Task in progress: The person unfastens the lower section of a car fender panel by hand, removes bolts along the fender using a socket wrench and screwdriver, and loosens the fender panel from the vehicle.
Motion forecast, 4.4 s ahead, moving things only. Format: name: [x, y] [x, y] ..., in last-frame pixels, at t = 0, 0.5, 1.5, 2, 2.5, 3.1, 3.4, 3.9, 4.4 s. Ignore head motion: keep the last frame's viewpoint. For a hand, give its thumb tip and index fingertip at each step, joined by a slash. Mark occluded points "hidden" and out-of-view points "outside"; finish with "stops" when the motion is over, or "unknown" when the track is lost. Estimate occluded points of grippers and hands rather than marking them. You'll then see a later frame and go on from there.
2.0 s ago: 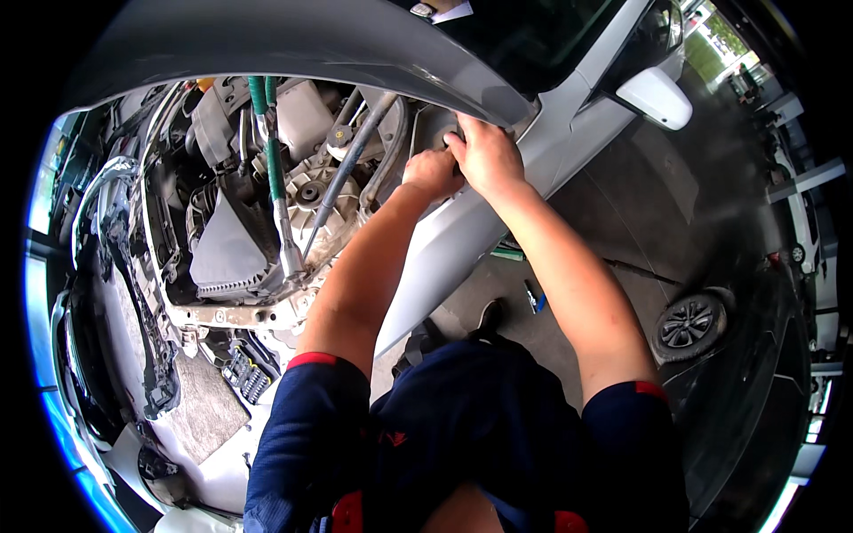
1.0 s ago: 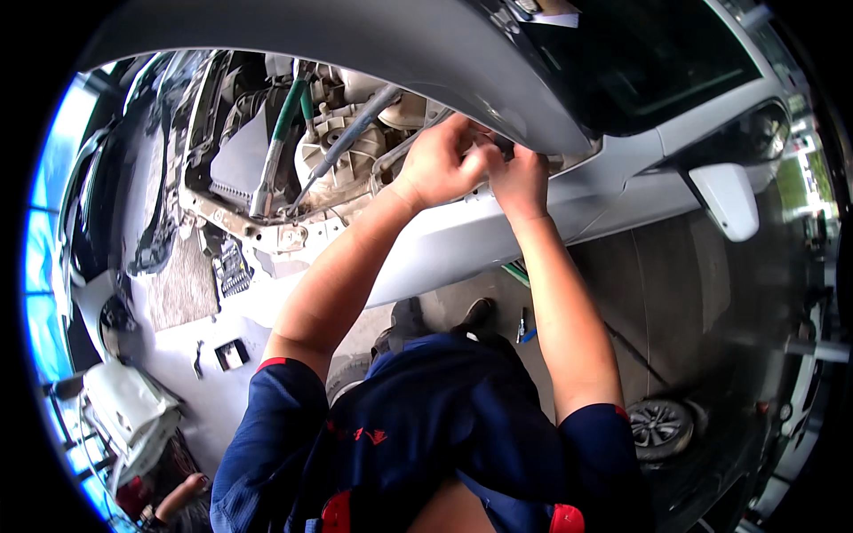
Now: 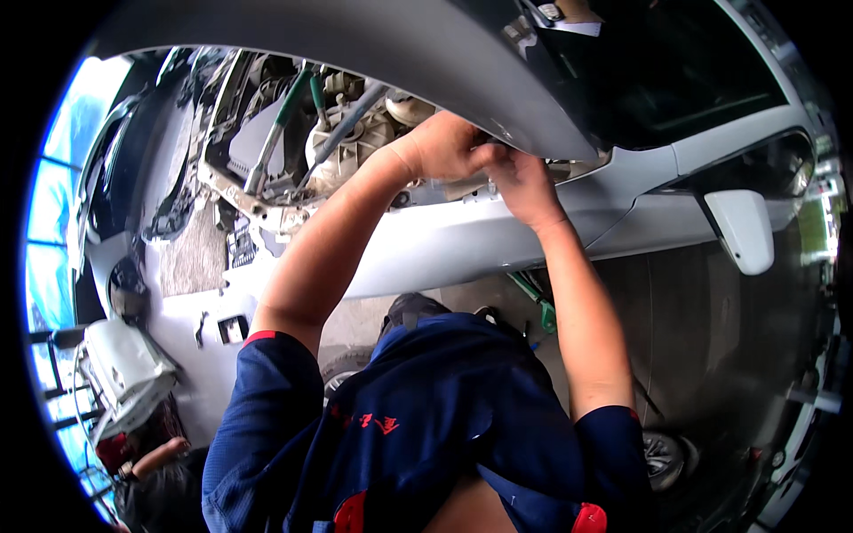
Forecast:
right hand: [476, 162]/[487, 135] [492, 158]/[511, 133] [491, 166]/[502, 141] [489, 168]/[501, 144] [488, 166]/[496, 152] [488, 170]/[498, 159] [484, 166]/[497, 163] [489, 173]/[499, 167] [490, 173]/[499, 171]

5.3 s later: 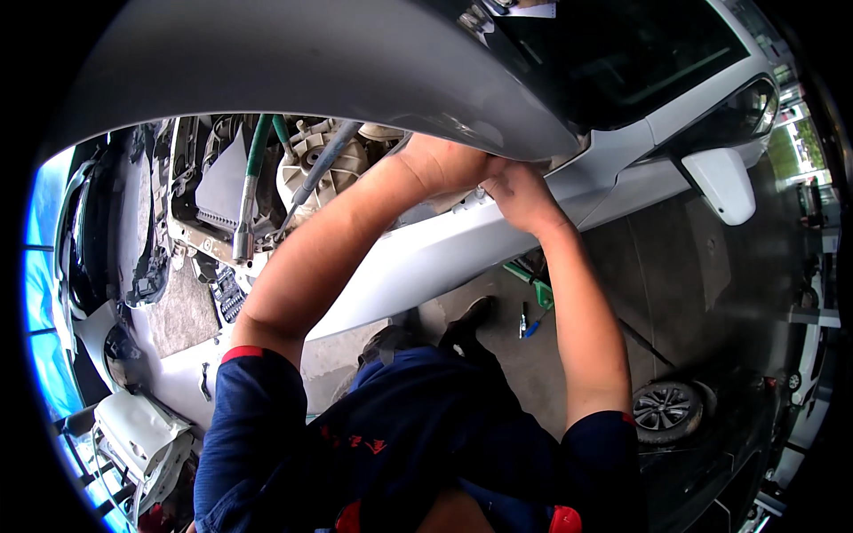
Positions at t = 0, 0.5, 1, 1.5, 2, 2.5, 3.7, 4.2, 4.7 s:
black-handled socket screwdriver: hidden hidden hidden hidden hidden hidden [463, 168] [481, 169] hidden
left hand: [498, 148]/[497, 129] [492, 163]/[502, 147] [502, 153]/[506, 136] [508, 151]/[510, 135] [511, 148]/[509, 133] [501, 155]/[513, 136] [316, 288]/[300, 269] stops
right hand: [478, 182]/[480, 171] [479, 182]/[483, 174] [480, 183]/[486, 161] [487, 178]/[493, 158] [484, 177]/[490, 157] [481, 174]/[485, 167] [495, 115]/[486, 137] [488, 129]/[482, 159] [511, 115]/[495, 131]

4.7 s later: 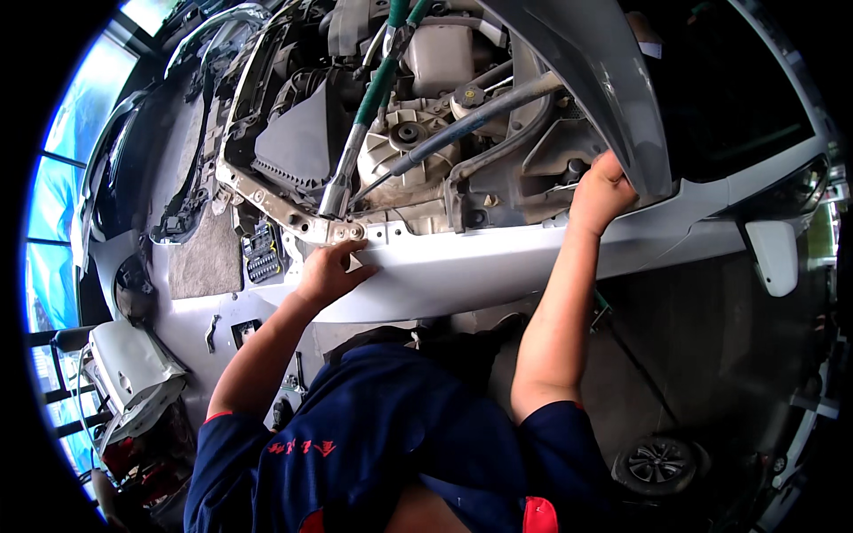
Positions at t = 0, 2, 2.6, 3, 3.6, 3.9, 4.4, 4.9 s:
black-handled socket screwdriver: hidden [631, 304] [661, 341] [670, 322] [470, 357] [409, 329] [389, 283] [366, 298]
left hand: [375, 272]/[363, 247] [388, 271]/[390, 245] [546, 235]/[548, 212] [559, 234]/[555, 223] [423, 339]/[469, 306] [373, 311]/[423, 288] [373, 323]/[370, 306] [367, 307]/[354, 294]
right hand: [624, 145]/[603, 156] [620, 269]/[605, 283] [651, 325]/[642, 344] [654, 315]/[648, 331] [481, 369]/[473, 351] [410, 340]/[413, 329] [373, 292]/[377, 308] [351, 301]/[356, 306]

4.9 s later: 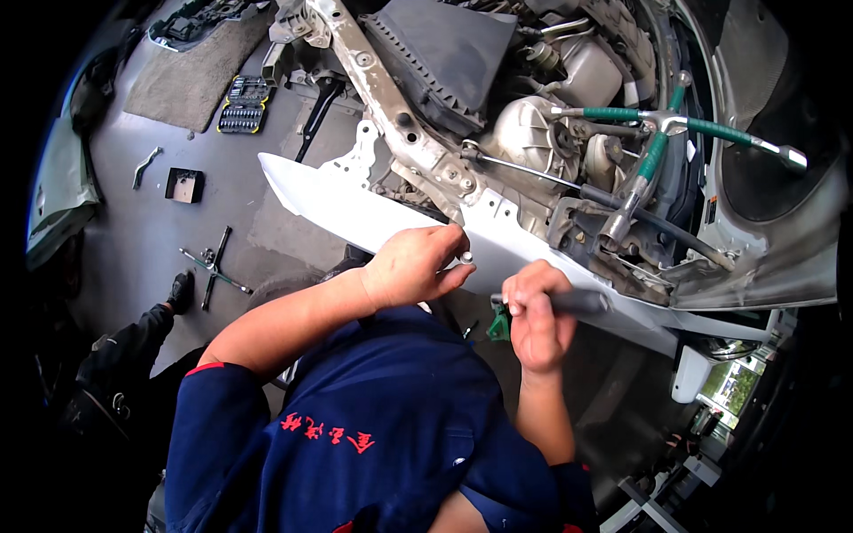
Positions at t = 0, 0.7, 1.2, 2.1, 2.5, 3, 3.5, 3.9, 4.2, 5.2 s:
black-handled socket screwdriver: [557, 301] [580, 282] [603, 284] [558, 223] [565, 206] [551, 216] [572, 212] [581, 201] [576, 204] [573, 212]
small silver bolt: [465, 257] [507, 209] [501, 209] [508, 213] hidden hidden hidden hidden hidden hidden
left hand: [469, 272]/[457, 250] [499, 217]/[504, 205] [495, 215]/[503, 207] [498, 218]/[499, 208] [494, 213]/[502, 206] [501, 215]/[503, 207] [500, 213]/[506, 205] [498, 212]/[510, 204] [496, 212]/[511, 203] [466, 225]/[451, 206]
right hand: [536, 293]/[526, 295] [561, 275]/[555, 280] [611, 276]/[592, 269] [544, 224]/[547, 214] [548, 208]/[553, 196] [530, 210]/[554, 218] [565, 216]/[591, 190] [568, 213]/[579, 193] [561, 209]/[575, 191] [572, 213]/[579, 201]

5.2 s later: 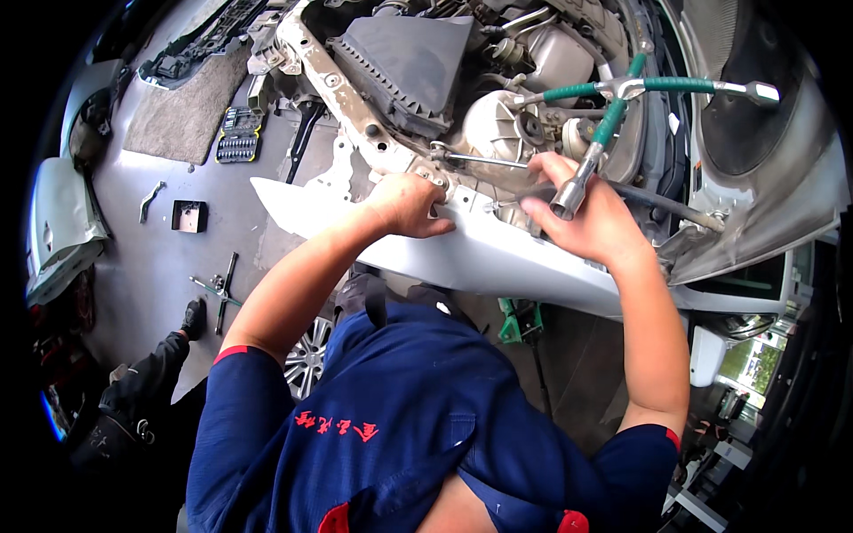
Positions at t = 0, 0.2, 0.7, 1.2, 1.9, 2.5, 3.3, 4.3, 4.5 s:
black-handled socket screwdriver: [538, 195] [541, 194] [538, 198] [536, 199] [535, 206] [527, 202] [525, 201] [518, 196] [529, 191]
left hand: [445, 225]/[431, 208] [445, 227]/[427, 212] [444, 228]/[429, 211] [444, 234]/[430, 211] [445, 234]/[432, 209] [445, 234]/[432, 209] [446, 234]/[434, 209] [411, 167]/[424, 178] [438, 197]/[431, 202]
right hand: [537, 196]/[543, 183] [533, 202]/[540, 184] [532, 200]/[541, 185] [531, 209]/[537, 188] [535, 208]/[536, 190] [527, 212]/[531, 185] [527, 212]/[537, 184] [519, 202]/[530, 180] [518, 196]/[538, 188]

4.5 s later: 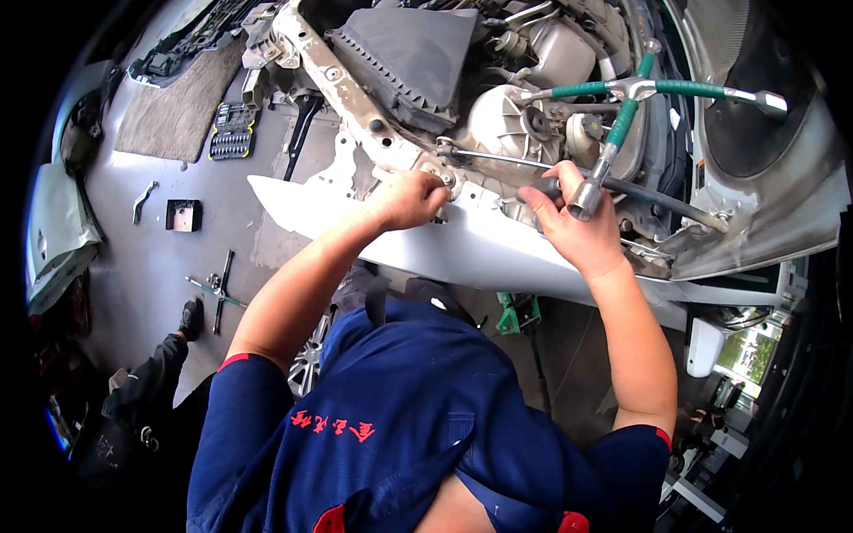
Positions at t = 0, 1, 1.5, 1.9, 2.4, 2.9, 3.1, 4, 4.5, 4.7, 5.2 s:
black-handled socket screwdriver: [540, 191] [533, 199] [536, 197] [531, 198] [539, 197] [537, 202] [539, 201] [470, 243] [408, 256] [402, 244] [354, 211]
small silver bolt: hidden hidden hidden hidden hidden hidden hidden hidden [321, 278] [317, 263] [284, 212]
left hand: [444, 194]/[436, 198] [447, 205]/[438, 209] [448, 204]/[437, 207] [448, 203]/[437, 208] [448, 204]/[438, 208] [450, 205]/[442, 206] [453, 205]/[446, 206] [307, 220]/[322, 217] [314, 295]/[333, 236] [306, 279]/[331, 215] [270, 217]/[323, 185]
right hand: [530, 195]/[549, 187] [541, 200]/[548, 186] [539, 205]/[550, 187] [538, 206]/[543, 185] [535, 207]/[549, 189] [535, 204]/[542, 193] [536, 196]/[546, 193] [538, 245]/[526, 234] [476, 234]/[459, 231] [467, 222]/[455, 218] [402, 205]/[405, 198]

